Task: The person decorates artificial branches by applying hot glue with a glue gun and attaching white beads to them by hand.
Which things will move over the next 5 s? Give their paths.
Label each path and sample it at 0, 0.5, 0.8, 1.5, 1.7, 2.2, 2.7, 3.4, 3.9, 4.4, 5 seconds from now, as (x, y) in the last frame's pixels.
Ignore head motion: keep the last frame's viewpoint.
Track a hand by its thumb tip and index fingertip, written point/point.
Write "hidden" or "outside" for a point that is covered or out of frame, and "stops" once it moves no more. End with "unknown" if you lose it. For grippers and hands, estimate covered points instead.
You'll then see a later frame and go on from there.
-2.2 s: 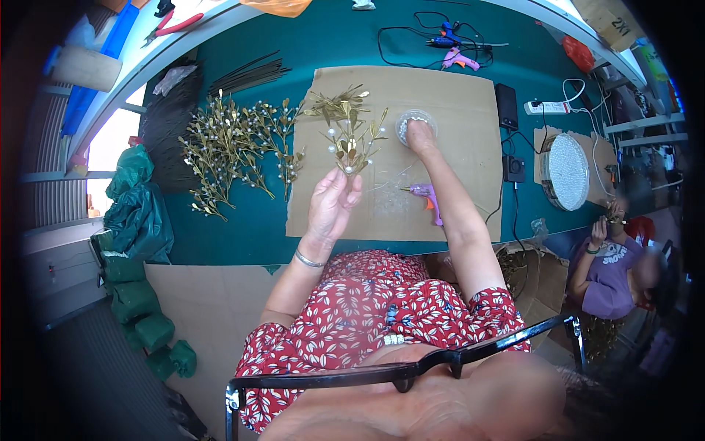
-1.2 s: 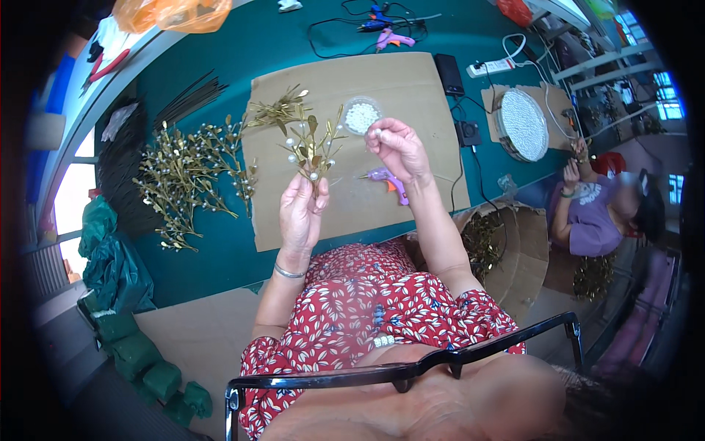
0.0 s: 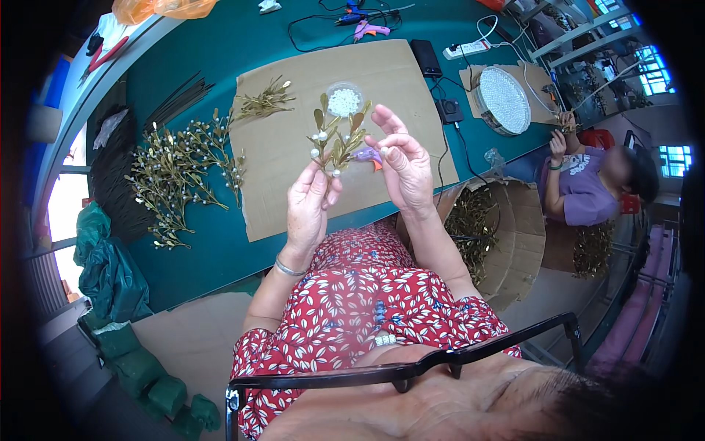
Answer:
gold leafy branch with white beads: (336, 144) (338, 143) (339, 143) (350, 146) (351, 146) (350, 146) (348, 144) (346, 144) (344, 143) (342, 141) (317, 143)
white bead: (384, 151) (385, 149) (381, 153) (371, 162) (371, 163) (367, 163) (363, 160) (361, 160) (361, 159) (358, 157) hidden
right hand: (388, 152)/(382, 147) (387, 158)/(387, 144) (382, 159)/(381, 147) (373, 168)/(374, 155) (373, 168)/(375, 157) (369, 169)/(374, 159) (366, 168)/(370, 156) (366, 164)/(369, 156) (365, 164)/(366, 155) (364, 164)/(365, 151) (385, 175)/(393, 167)

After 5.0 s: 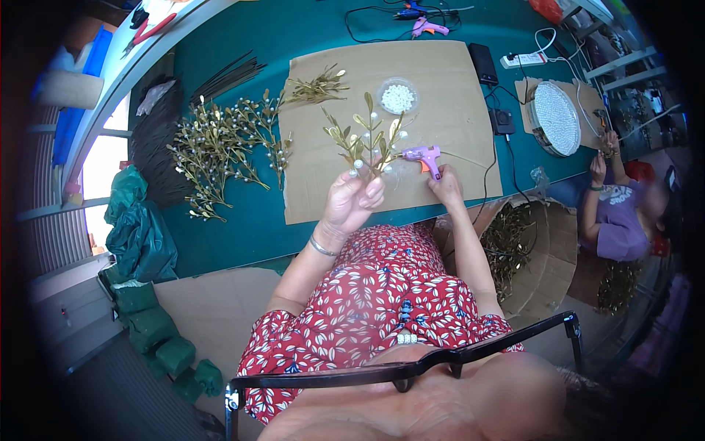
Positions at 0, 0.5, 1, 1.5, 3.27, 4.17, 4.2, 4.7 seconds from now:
gold leafy branch with white beads: (369, 141) (344, 130) (373, 134) stops
pink hot glue gun: (425, 157) (458, 139) (471, 165) (471, 168) (472, 165) stops
left hand: (357, 177)/(378, 157) (333, 155)/(342, 141) (354, 156)/(353, 140) stops
right hand: (431, 178)/(440, 171) (449, 167)/(452, 151) (464, 187)/(453, 176) (463, 188)/(456, 184) (464, 185)/(459, 177) stops

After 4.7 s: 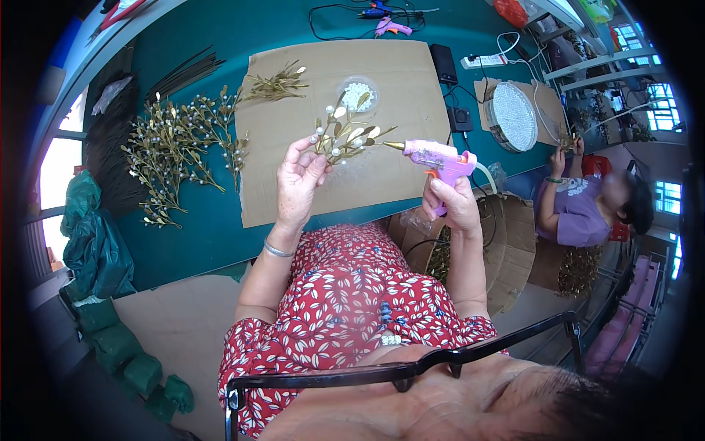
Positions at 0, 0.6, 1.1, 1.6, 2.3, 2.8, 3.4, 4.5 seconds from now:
gold leafy branch with white beads: (345, 135) (345, 135) (345, 134) (326, 130) (297, 112) (294, 111) (322, 125) (344, 143)
pink hot glue gun: (442, 161) (441, 162) (440, 161) (437, 151) (391, 153) stops
white bead: hidden hidden hidden hidden hidden hidden (394, 123) (391, 151)
left hand: (323, 157)/(318, 139) (324, 157)/(318, 138) (323, 157)/(318, 138) (316, 153)/(313, 140) (288, 141)/(289, 132) (289, 139)/(288, 130) (310, 153)/(309, 139) (326, 170)/(319, 149)
right hand: (434, 181)/(426, 173) (433, 181)/(428, 177) (432, 180)/(425, 171) (433, 168)/(423, 161) (384, 106)/(388, 105) (357, 101)/(355, 100) (400, 128)/(394, 118) (394, 158)/(394, 148)

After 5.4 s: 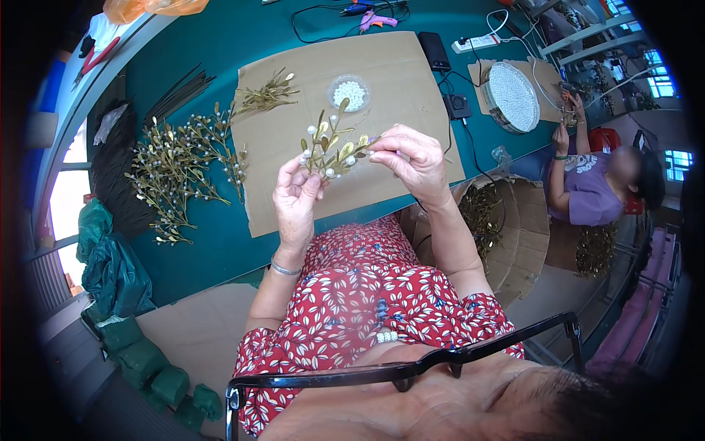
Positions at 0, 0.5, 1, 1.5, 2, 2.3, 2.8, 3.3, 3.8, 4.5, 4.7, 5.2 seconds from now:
gold leafy branch with white beads: (333, 149) (333, 146) (334, 141) (309, 130) (291, 129) (275, 137) (301, 160) (285, 178) (180, 249) (117, 265) (128, 254) (142, 242)
left hand: (317, 175)/(307, 155) (319, 174)/(310, 155) (317, 169)/(309, 152) (288, 164)/(260, 147) (284, 164)/(273, 153) (276, 170)/(292, 156) (303, 197)/(325, 181) (292, 212)/(302, 198) (204, 265)/(203, 258) (132, 276)/(130, 274) (138, 263)/(139, 264) (150, 246)/(153, 251)
right hand: (375, 158)/(374, 146) (372, 154)/(375, 141) (371, 150)/(374, 140) (407, 160)/(407, 148) (399, 178)/(398, 169) (404, 180)/(403, 173) (386, 171)/(381, 167) (374, 196)/(371, 192) (349, 248)/(347, 246) (365, 250)/(365, 249) (315, 248)/(318, 247) (318, 244)/(322, 241)

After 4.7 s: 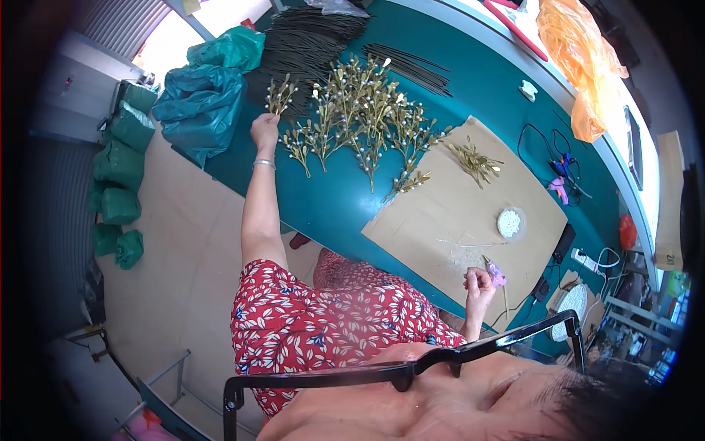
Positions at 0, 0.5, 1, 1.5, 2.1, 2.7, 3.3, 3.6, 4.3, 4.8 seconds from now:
gold leafy branch with white beads: (279, 98) (309, 110) hidden hidden hidden hidden hidden hidden hidden hidden
gold leafy branch: (477, 162) (477, 162) (477, 162) (477, 162) (462, 177) (451, 223) (459, 210) (476, 218) (474, 233) (473, 225)
small gold leafy branch: hidden hidden hidden hidden hidden (457, 244) (468, 228) (492, 238) (525, 242) (499, 200)
left hand: (278, 116)/(275, 115) (312, 122)/(306, 126) (384, 166)/(381, 164) (472, 176)/(465, 174) (447, 184)/(444, 181) (433, 231)/(431, 221) (440, 209)/(438, 213) (449, 216)/(461, 218) (446, 232)/(459, 233) (450, 234)/(459, 226)
right hand: (471, 271)/(468, 271) (468, 270)/(466, 269) (489, 287)/(488, 286) (508, 298)/(506, 297) (514, 306)/(512, 304) (471, 233)/(462, 225) (466, 223)/(464, 217) (491, 231)/(485, 223) (530, 209)/(525, 209) (482, 209)/(480, 202)

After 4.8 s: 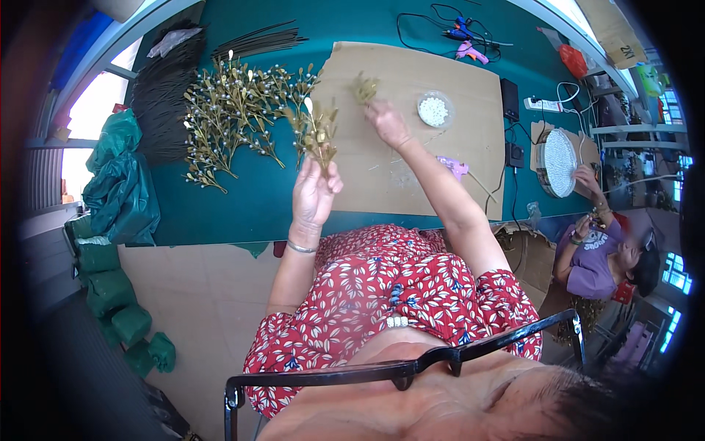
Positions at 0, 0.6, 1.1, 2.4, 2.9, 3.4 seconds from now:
pink hot glue gun: (454, 168) (454, 168) (436, 167) (462, 190) (454, 188) (452, 188)
gold leafy branch: (317, 132) (352, 139) (393, 128) (415, 130) stops
small gold leafy branch: (365, 90) (347, 111) stops
left hand: (313, 158)/(327, 144) (326, 159)/(339, 149) (363, 149)/(386, 145) (386, 149)/(392, 144) (390, 152)/(392, 146) (390, 155)/(391, 147)
right hand: (371, 116)/(365, 109) (463, 183)/(469, 178) (434, 190)/(443, 187) (451, 209)/(444, 201) (446, 206)/(437, 203) (445, 205)/(436, 203)

